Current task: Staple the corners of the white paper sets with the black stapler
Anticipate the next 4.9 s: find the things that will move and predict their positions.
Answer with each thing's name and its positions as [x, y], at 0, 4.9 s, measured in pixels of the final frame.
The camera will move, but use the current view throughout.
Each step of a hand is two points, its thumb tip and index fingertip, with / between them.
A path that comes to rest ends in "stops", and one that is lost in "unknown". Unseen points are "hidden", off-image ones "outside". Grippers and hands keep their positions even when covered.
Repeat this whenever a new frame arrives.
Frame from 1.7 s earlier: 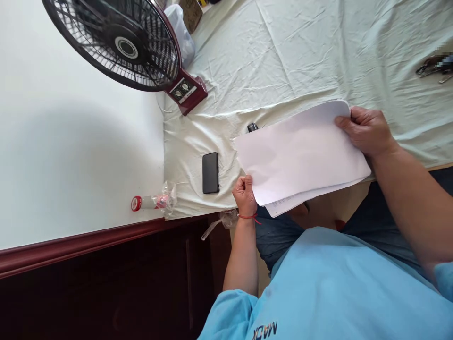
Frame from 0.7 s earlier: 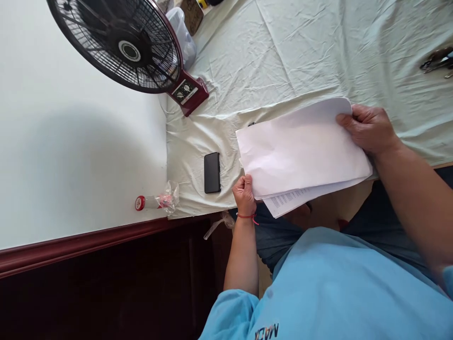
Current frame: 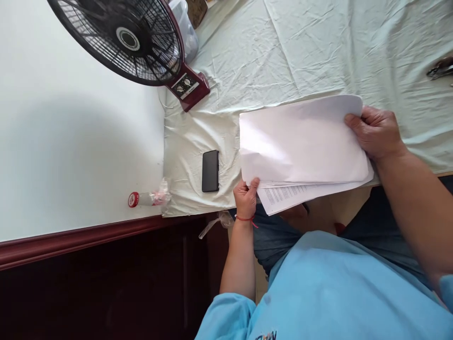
stack of white paper sheets: [304, 149] [310, 125]
left hand: [257, 178]/[258, 178] [251, 162]/[248, 154]

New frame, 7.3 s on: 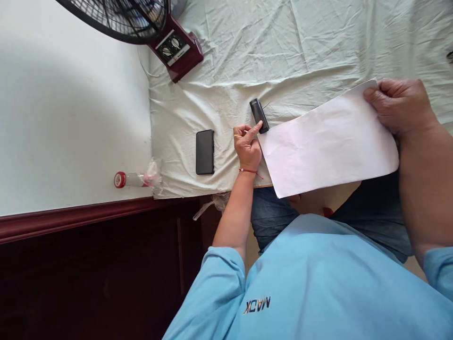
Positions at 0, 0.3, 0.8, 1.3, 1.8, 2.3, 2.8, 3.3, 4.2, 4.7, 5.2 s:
stack of white paper sheets: [329, 144] [329, 145] [331, 144] [337, 142] [326, 141] [325, 138] [325, 130] [323, 127] [331, 125] [318, 124] [331, 107]
left hand: [252, 136]/[261, 122] [252, 139]/[263, 123] [255, 129]/[249, 123] [244, 128]/[255, 131] [259, 146]/[254, 160] [257, 147]/[251, 165] [264, 150]/[258, 161] [265, 150]/[257, 166] [274, 155]/[265, 162] [265, 149]/[256, 146] [249, 147]/[239, 135]
right hand: [365, 90]/[371, 106] [366, 90]/[372, 106] [375, 94]/[371, 100] [386, 96]/[375, 93] [377, 95]/[367, 93] [376, 93]/[368, 94] [384, 87]/[373, 87] [382, 87]/[372, 86] [386, 84]/[377, 81] [382, 92]/[374, 82] [395, 76]/[393, 61]

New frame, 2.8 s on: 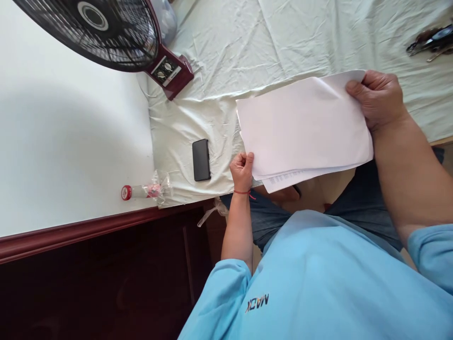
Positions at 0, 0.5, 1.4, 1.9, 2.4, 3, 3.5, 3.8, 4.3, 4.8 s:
stack of white paper sheets: [304, 128] [302, 126] [309, 123] [296, 123] [299, 108] [296, 119] [294, 110] [298, 104] [293, 109] [289, 107]
left hand: [252, 152]/[249, 163] [252, 152]/[249, 167] [261, 156]/[256, 164] [252, 151]/[246, 149] [235, 151]/[227, 140] [236, 152]/[238, 149] [227, 146]/[231, 140] [237, 146]/[238, 145] [238, 146]/[235, 138] [219, 139]/[232, 141]
right hand: [348, 85]/[343, 85] [347, 85]/[342, 84] [351, 82]/[345, 80] [344, 90]/[339, 81] [344, 77]/[345, 64] [321, 118]/[318, 101] [333, 98]/[334, 77] [326, 97]/[322, 83] [318, 104]/[317, 101] [331, 87]/[327, 77]

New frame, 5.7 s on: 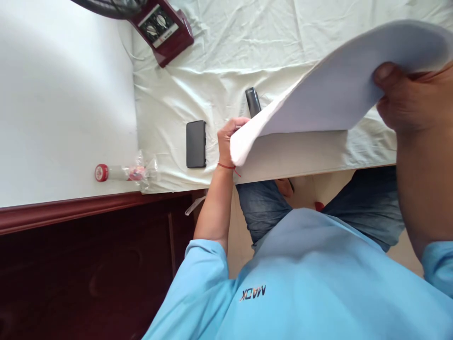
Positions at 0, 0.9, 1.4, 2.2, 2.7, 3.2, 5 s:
stack of white paper sheets: [326, 94] [315, 108] [317, 101] [314, 122] [325, 134] [327, 130] [318, 87]
black stapler: [253, 102] [253, 102] [253, 102] [253, 102] [253, 102] [253, 102] [243, 42]
left hand: [251, 126]/[247, 125] [242, 135]/[247, 140] [239, 129]/[242, 128] [252, 135]/[255, 140] [249, 130]/[252, 136] [248, 122]/[250, 117] [239, 85]/[239, 78]
right hand: [382, 70]/[378, 71] [361, 89]/[355, 83] unknown

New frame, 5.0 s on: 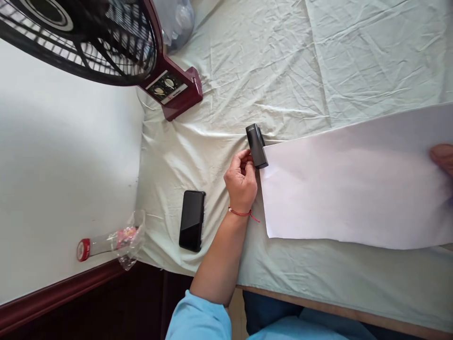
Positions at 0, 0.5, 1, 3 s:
stack of white paper sheets: [357, 184] [359, 196] [361, 208] [329, 185]
black stapler: [256, 145] [257, 148] [257, 156] [249, 158]
left hand: [250, 160]/[251, 151] [257, 165]/[262, 155] [262, 166]/[264, 153] [265, 179]/[265, 175]

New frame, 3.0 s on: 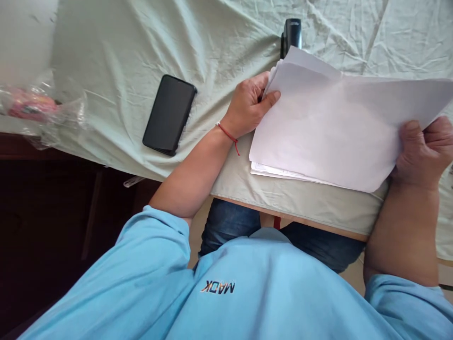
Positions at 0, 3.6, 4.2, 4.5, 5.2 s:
stack of white paper sheets: [336, 123] [326, 141] [325, 136] [334, 120] [334, 123]
left hand: [285, 93]/[278, 97] [282, 99]/[277, 87] [277, 93]/[266, 85] [278, 95]/[267, 91] [276, 84]/[257, 98]
right hand: [406, 125]/[397, 126] [451, 97]/outside [396, 124]/[389, 120] [404, 119]/[399, 119] [414, 114]/[411, 116]

